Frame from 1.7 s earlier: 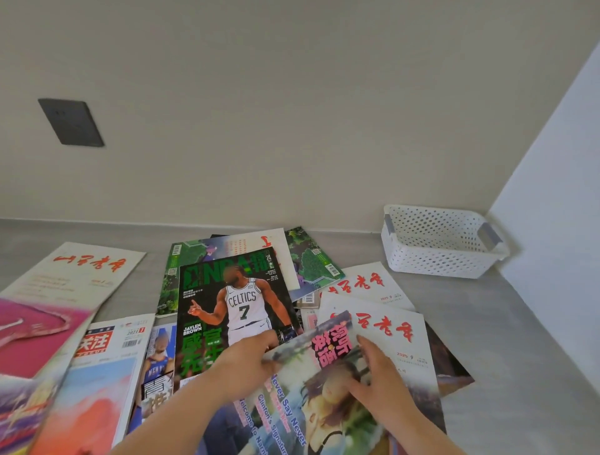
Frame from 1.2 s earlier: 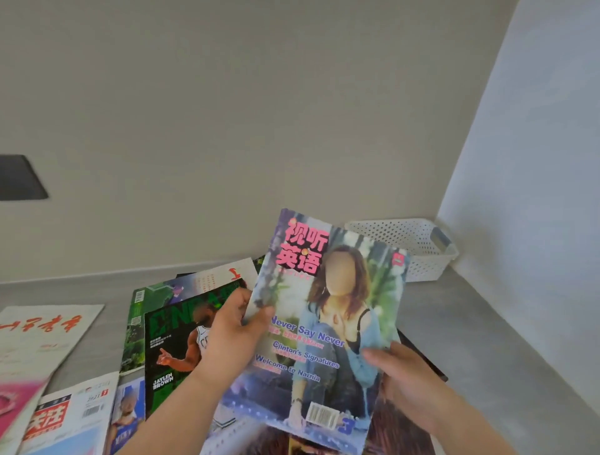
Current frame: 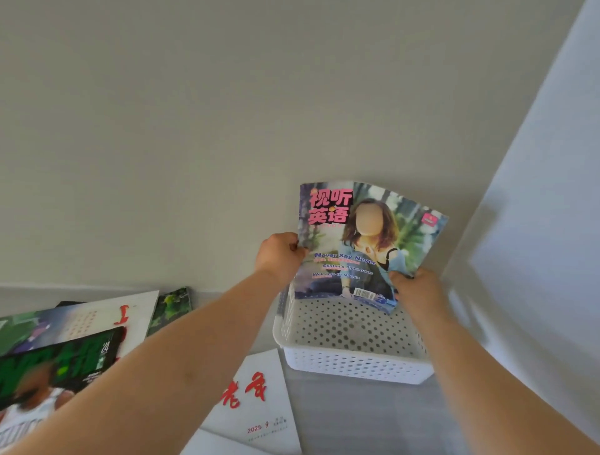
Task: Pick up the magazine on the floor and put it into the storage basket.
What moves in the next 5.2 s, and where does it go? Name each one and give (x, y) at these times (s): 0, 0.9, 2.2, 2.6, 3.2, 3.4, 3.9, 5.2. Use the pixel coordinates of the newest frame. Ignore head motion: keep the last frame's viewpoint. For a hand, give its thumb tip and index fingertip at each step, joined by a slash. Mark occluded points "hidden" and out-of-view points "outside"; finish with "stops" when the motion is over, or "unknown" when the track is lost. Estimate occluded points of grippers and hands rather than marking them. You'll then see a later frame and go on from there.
white magazine with autumn forest cover: outside outside outside outside (285, 336) (343, 242) (382, 220) (363, 240)
left hand: (301, 248)/(303, 258) (272, 249)/(267, 257) outside outside (194, 302)/(203, 273) (254, 243)/(257, 228) (310, 217)/(309, 211) (280, 249)/(276, 242)
right hand: (388, 271)/(386, 272) (414, 274)/(423, 261) outside outside (409, 354)/(400, 336) (439, 267)/(432, 264) (442, 248)/(435, 242) (410, 279)/(420, 251)

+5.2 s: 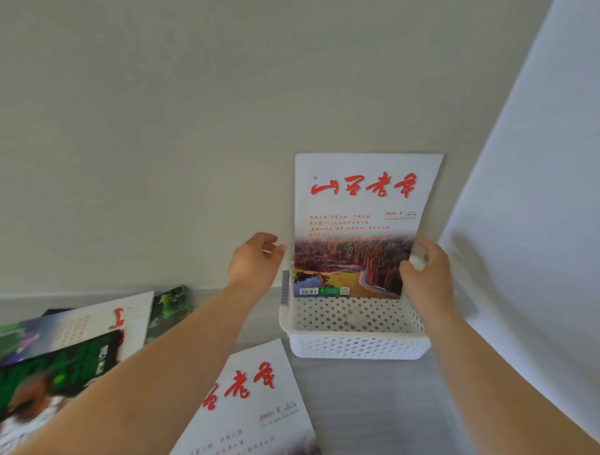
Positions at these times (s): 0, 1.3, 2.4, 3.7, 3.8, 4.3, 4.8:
white magazine with autumn forest cover: (359, 227) (333, 241) (333, 241) (333, 241) (333, 241) (333, 241) hidden
NBA magazine with Celtics player cover: hidden outside outside (379, 223) (381, 230) (366, 231) (361, 226)
left hand: (279, 240)/(274, 233) outside outside (304, 264)/(302, 255) (305, 263)/(303, 264) (295, 247)/(285, 232) (296, 238)/(292, 239)
right hand: (405, 261)/(412, 234) outside outside/(47, 447) (425, 260)/(426, 254) (421, 265)/(420, 261) (415, 259)/(412, 242) (411, 252)/(411, 239)

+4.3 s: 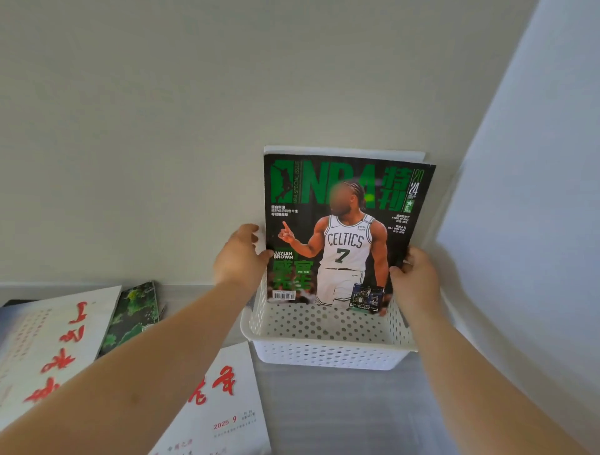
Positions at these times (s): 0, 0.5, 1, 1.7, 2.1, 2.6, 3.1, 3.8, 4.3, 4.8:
white magazine with autumn forest cover: outside outside outside outside outside hidden hidden (337, 252) (338, 234) (330, 237)
left hand: (266, 246)/(258, 230) (268, 237)/(265, 238) (156, 332)/(162, 314) outside outside outside (16, 220)/(54, 194) (266, 219)/(270, 215) (268, 211)/(249, 194) (263, 218)/(259, 212)
right hand: (393, 264)/(392, 246) (391, 257)/(392, 242) (333, 306)/(351, 269) outside outside outside (358, 267)/(345, 243) (402, 244)/(400, 233) (396, 240)/(414, 215) (380, 250)/(391, 217)

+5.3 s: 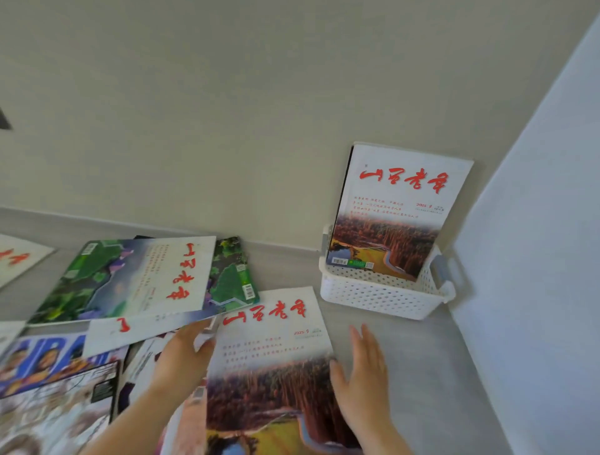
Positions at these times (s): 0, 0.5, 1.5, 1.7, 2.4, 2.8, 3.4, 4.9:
white magazine with autumn forest cover: (274, 380) (279, 379) (292, 393) (280, 359) (387, 187) (412, 180) (394, 207) (404, 213)
left hand: (212, 337)/(214, 318) (215, 390)/(195, 360) (235, 382)/(245, 364) (247, 355)/(256, 333) (302, 193)/(311, 180) (344, 188)/(345, 186) (338, 218)/(338, 221) (229, 273)/(236, 266)
right hand: (332, 355)/(352, 317) (300, 404)/(324, 368) (338, 391)/(363, 377) (336, 367)/(332, 363) (409, 241)/(407, 235) (447, 212)/(446, 204) (433, 227)/(428, 226) (352, 268)/(367, 244)

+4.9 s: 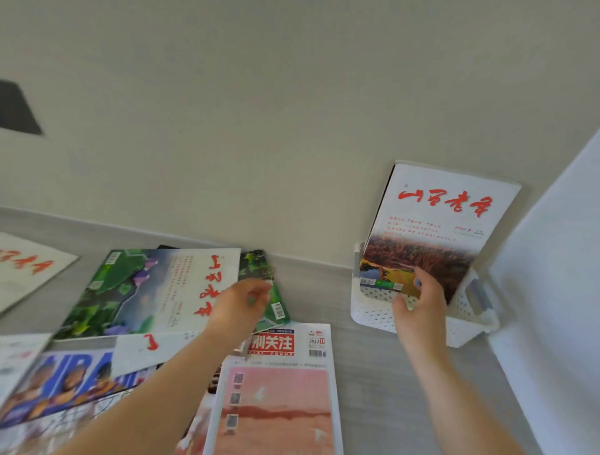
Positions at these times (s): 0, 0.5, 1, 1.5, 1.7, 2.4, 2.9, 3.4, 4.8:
white magazine with green pond cover: (152, 293) (152, 293) (173, 298) (168, 301) (168, 278) (272, 259) (443, 208) (440, 233) (433, 234)
left hand: (265, 293)/(270, 286) (124, 318)/(136, 309) (165, 280)/(163, 253) (149, 250)/(148, 249) (140, 234)/(138, 234) (188, 238)/(204, 216) (352, 223)/(361, 218) (377, 240)/(376, 236) (214, 339)/(215, 329)
right hand: (395, 294)/(410, 268) (232, 366)/(251, 332) (232, 362)/(248, 371) (230, 380)/(250, 370) (232, 370)/(252, 335) (339, 291)/(331, 277) (506, 228)/(501, 218) (489, 253)/(485, 247) (376, 309)/(376, 285)

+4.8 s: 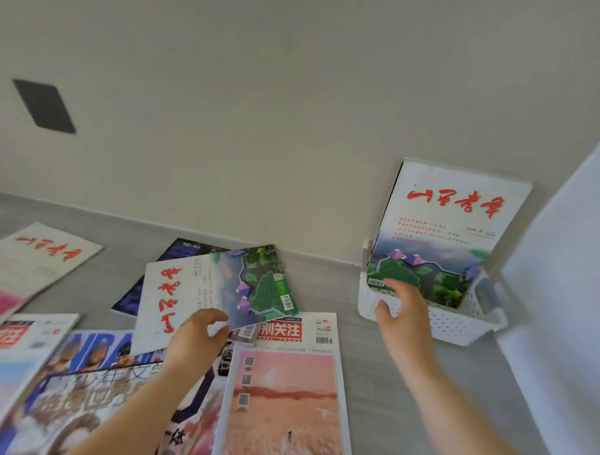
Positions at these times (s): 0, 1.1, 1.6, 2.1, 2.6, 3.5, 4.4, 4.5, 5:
white magazine with green pond cover: (214, 296) (204, 271) (270, 253) (442, 199) (456, 218) (442, 233) stops
magazine with pink landscape cover: (284, 394) (284, 394) (284, 394) (284, 394) (284, 394) (284, 394) (284, 394) (282, 396) (305, 400)
left hand: (225, 324)/(227, 316) (149, 289)/(159, 273) (181, 215)/(202, 211) (351, 197)/(350, 178) (382, 204)/(385, 198) (386, 216)/(386, 207) (222, 384)/(231, 360) (223, 405)/(220, 371) (251, 406)/(255, 411)
right hand: (380, 302)/(381, 279) (238, 336)/(255, 297) (324, 258)/(335, 224) (495, 221)/(498, 206) (489, 239)/(490, 231) (469, 255)/(483, 233) (321, 384)/(343, 342) (298, 417)/(326, 372) (324, 441)/(329, 404)

